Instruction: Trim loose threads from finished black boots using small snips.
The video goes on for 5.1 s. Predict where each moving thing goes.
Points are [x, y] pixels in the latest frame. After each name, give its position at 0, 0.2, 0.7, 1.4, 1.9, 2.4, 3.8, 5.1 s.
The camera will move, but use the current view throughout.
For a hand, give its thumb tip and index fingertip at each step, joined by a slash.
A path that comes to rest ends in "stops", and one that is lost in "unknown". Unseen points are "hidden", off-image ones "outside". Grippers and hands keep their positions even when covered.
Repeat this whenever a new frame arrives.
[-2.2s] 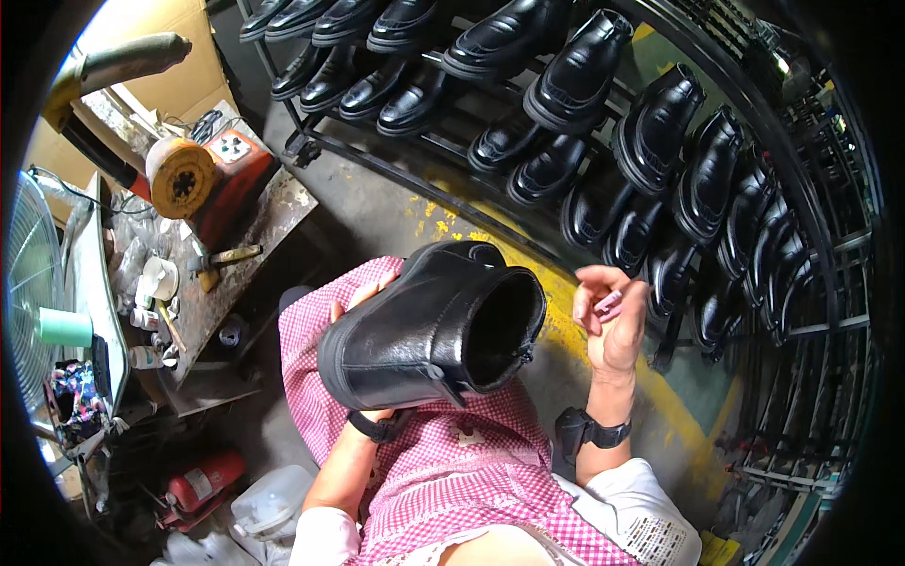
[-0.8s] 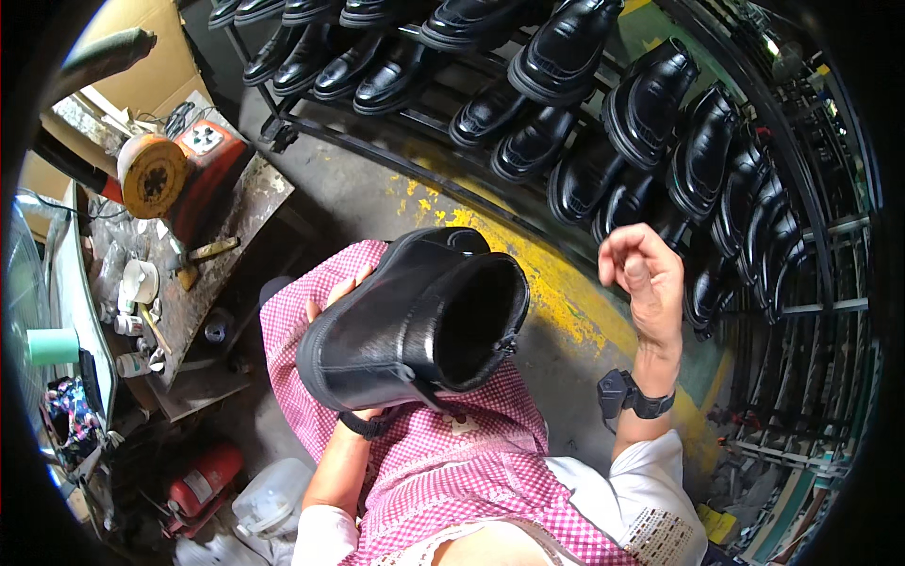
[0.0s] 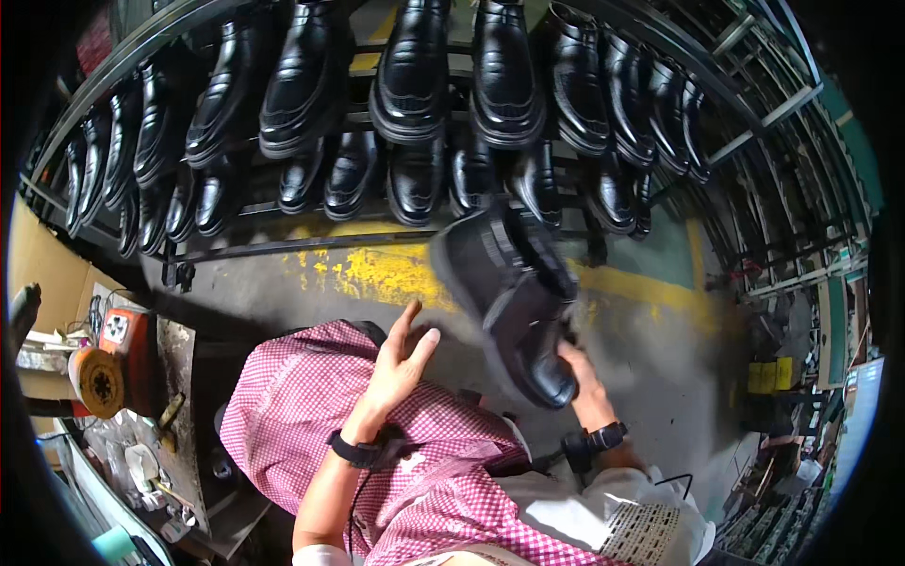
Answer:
small thread snips: hidden hidden [634, 227] [487, 237] [350, 253] [325, 158] [405, 125] [176, 250]
black ankle boot: [509, 301] [603, 272] [595, 210] [591, 202] [591, 202] [591, 202] hidden hidden
left hand: [426, 332]/[412, 306] [408, 347]/[407, 331] [389, 342]/[394, 331] [354, 342]/[363, 326] [248, 430]/[246, 418] [253, 440]/[254, 432] [247, 415]/[248, 405] [251, 423]/[251, 414]
right hand: [557, 343]/[549, 327] [618, 314]/[622, 308] [611, 215]/[624, 208] [543, 256]/[534, 250] [332, 257]/[333, 260] [294, 144]/[295, 150] [372, 116]/[371, 125] [166, 261]/[178, 261]

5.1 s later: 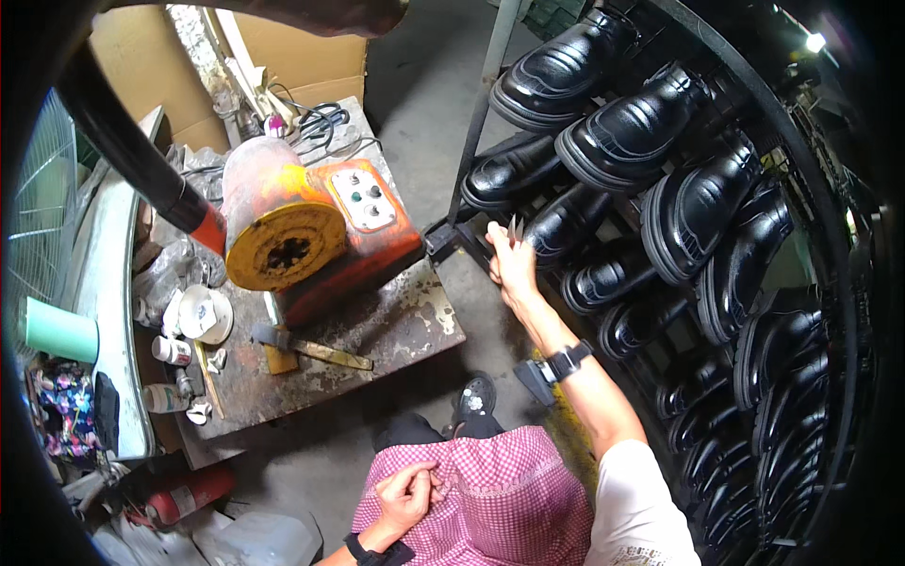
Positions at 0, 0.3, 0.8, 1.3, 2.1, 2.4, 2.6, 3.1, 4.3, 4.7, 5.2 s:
small thread snips: [515, 231] [523, 270] [537, 355] [598, 505] [579, 521] [574, 519] [603, 540] [664, 524] [623, 518] [624, 509] [592, 511]
black ankle boot: [509, 173] [518, 173] [481, 290] [519, 431] [518, 544] [498, 533] [516, 538] [548, 522] [550, 521] [547, 511] [545, 507]
left hand: [425, 472]/[434, 465] [422, 473]/[430, 467] [411, 470]/[421, 464] [519, 492]/[499, 442] [495, 563]/[467, 519] [491, 565]/[465, 522] [499, 555]/[469, 515] [520, 556]/[503, 530] [526, 558]/[523, 529] [515, 557]/[499, 521] [515, 555]/[498, 521]
right hand: [495, 224]/[498, 236] [505, 176]/[501, 200] [500, 359]/[513, 365] [556, 507]/[582, 478] [542, 526]/[552, 521] [535, 535]/[537, 536] [559, 555]/[556, 555] [664, 535]/[673, 515] [644, 514]/[665, 510] [617, 521]/[626, 498] [584, 528]/[597, 501]

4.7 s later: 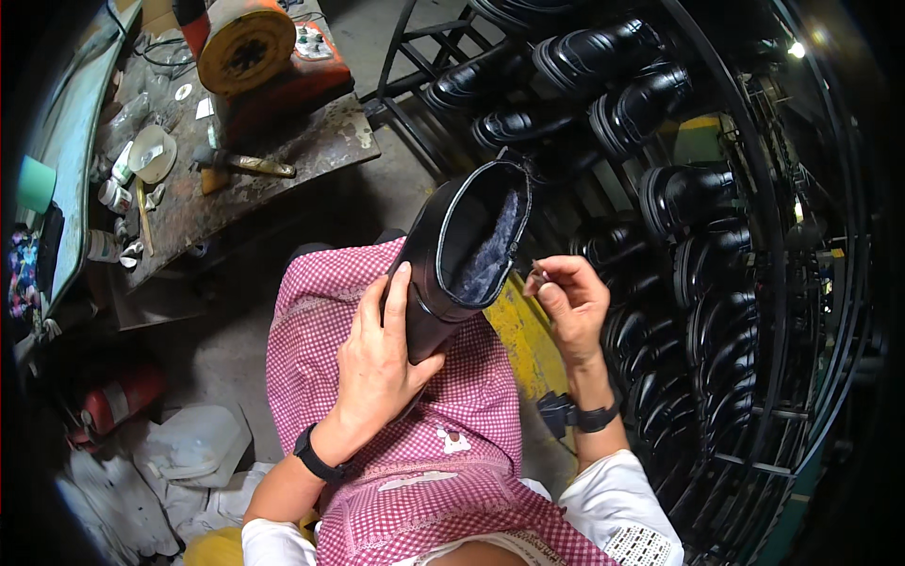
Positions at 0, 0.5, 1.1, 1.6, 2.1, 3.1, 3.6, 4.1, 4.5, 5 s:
small thread snips: [540, 275] [506, 272] [543, 271] [520, 242] [493, 284] [495, 90] [453, 66] [469, 118] [484, 178] [536, 292]
black ankle boot: [455, 262] [456, 262] [458, 265] [451, 260] [412, 212] [447, 60] [433, 43] stops
black ankle boot: [472, 78] [472, 78] [472, 78] [472, 78] [472, 78] [472, 78] [472, 78] [473, 82] [462, 110] [466, 204]
left hand: [433, 358]/[406, 267] [433, 356]/[405, 267] [437, 357]/[418, 276] [432, 353]/[412, 275] [427, 254]/[369, 207] [409, 281]/[415, 264] [406, 279]/[414, 263] unknown
right hand: [536, 288]/[541, 265] [499, 290]/[510, 264] [545, 282]/[557, 260] [545, 243]/[568, 240] [443, 328]/[480, 256] [468, 82]/[479, 83] [436, 58]/[431, 67] [467, 90]/[458, 110] [470, 166]/[461, 177] [522, 312]/[496, 286]

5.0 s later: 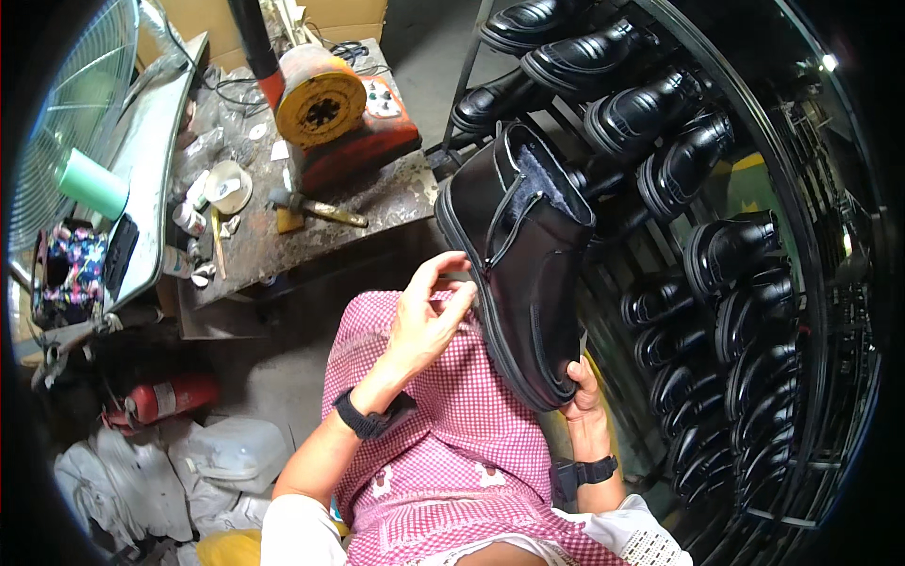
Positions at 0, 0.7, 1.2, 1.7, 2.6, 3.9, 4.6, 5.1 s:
small thread snips: [583, 348] [580, 367] [577, 379] [593, 360] [535, 325] [564, 304] [616, 311] [540, 393]
black ankle boot: [520, 269] [494, 327] [492, 322] [475, 344] [474, 341] [478, 344] [474, 350] [454, 372]
left hand: [470, 288]/[460, 255] [438, 299]/[436, 323] [396, 278]/[370, 262] [379, 286]/[407, 277] [388, 286]/[415, 278] [405, 304]/[416, 279] [377, 305]/[405, 289] [350, 302]/[403, 271]
right hand: [568, 366]/[547, 341] [554, 394]/[546, 370] [568, 397]/[549, 374] [593, 353]/[571, 357] [536, 339]/[557, 322] [560, 317]/[583, 298] [595, 316]/[600, 323] [533, 410]/[520, 391]

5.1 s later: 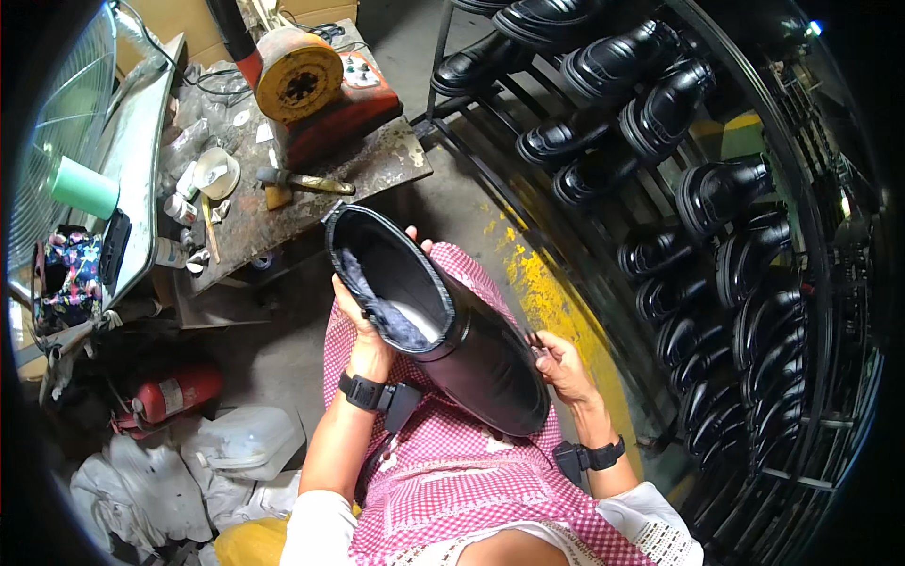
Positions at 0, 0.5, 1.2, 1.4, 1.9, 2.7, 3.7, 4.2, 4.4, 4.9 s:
small thread snips: [537, 344] [557, 306] [582, 255] [579, 240] [608, 239] [536, 201] [538, 187] [541, 181] [542, 179] [566, 214]
black ankle boot: [441, 320] [498, 225] [501, 174] [502, 162] [466, 184] [476, 195] [497, 124] [497, 94] stops
black ankle boot: [559, 139] [559, 139] [559, 139] [559, 139] [559, 139] [559, 139] [559, 139] [559, 139] [559, 139] [552, 162]
left hand: [335, 266]/[386, 231] [382, 232]/[410, 219] [455, 257]/[466, 244] [460, 266]/[463, 244] [503, 278]/[471, 231] [496, 287]/[443, 209] [476, 248]/[444, 195] [471, 254]/[448, 205] [482, 253]/[462, 203] [469, 243]/[454, 206]
right hand: [531, 361]/[517, 345] [548, 322]/[585, 277] [549, 258]/[569, 232] [550, 243]/[567, 221] [608, 239]/[592, 218] [554, 216]/[573, 203] [508, 176]/[511, 174] [506, 127]/[488, 148] [536, 158]/[524, 175] [554, 200]/[542, 209]

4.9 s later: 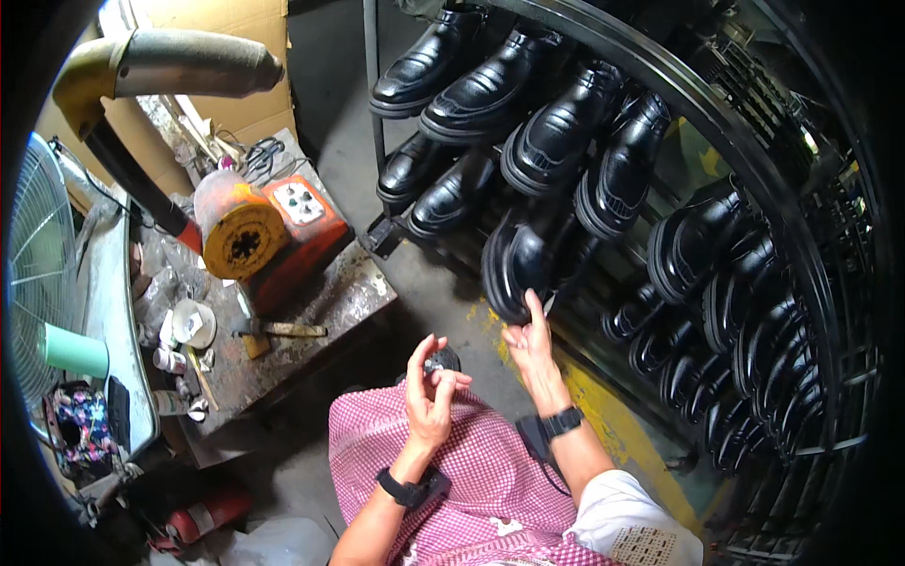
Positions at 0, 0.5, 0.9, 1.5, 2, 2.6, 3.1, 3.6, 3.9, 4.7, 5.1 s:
small thread snips: [547, 304] [553, 443] [549, 392] [521, 402] [523, 381] [626, 329] [559, 396] [527, 404] [537, 397] [568, 379] [531, 386]
black ankle boot: [523, 259] [471, 368] [452, 414] [450, 463] [446, 442] [452, 441] [447, 433] [453, 437] [443, 438] [415, 423] [438, 407]
left hand: [452, 372]/[431, 337] [506, 393]/[463, 354] [467, 438]/[433, 399] [467, 463]/[451, 414] [453, 459]/[419, 399] [452, 455]/[408, 398] [441, 451]/[412, 396] [443, 458]/[428, 401] [442, 456]/[421, 397] [406, 424]/[396, 406] [431, 423]/[412, 405]
right hand: [534, 293]/[523, 304] [519, 446]/[534, 431] [516, 409]/[522, 378] [483, 435]/[483, 436] [484, 401]/[496, 391] [615, 329]/[594, 338] [557, 408]/[565, 383] [528, 407]/[555, 393] [533, 407]/[556, 387] [551, 376]/[539, 396] [508, 387]/[520, 364]

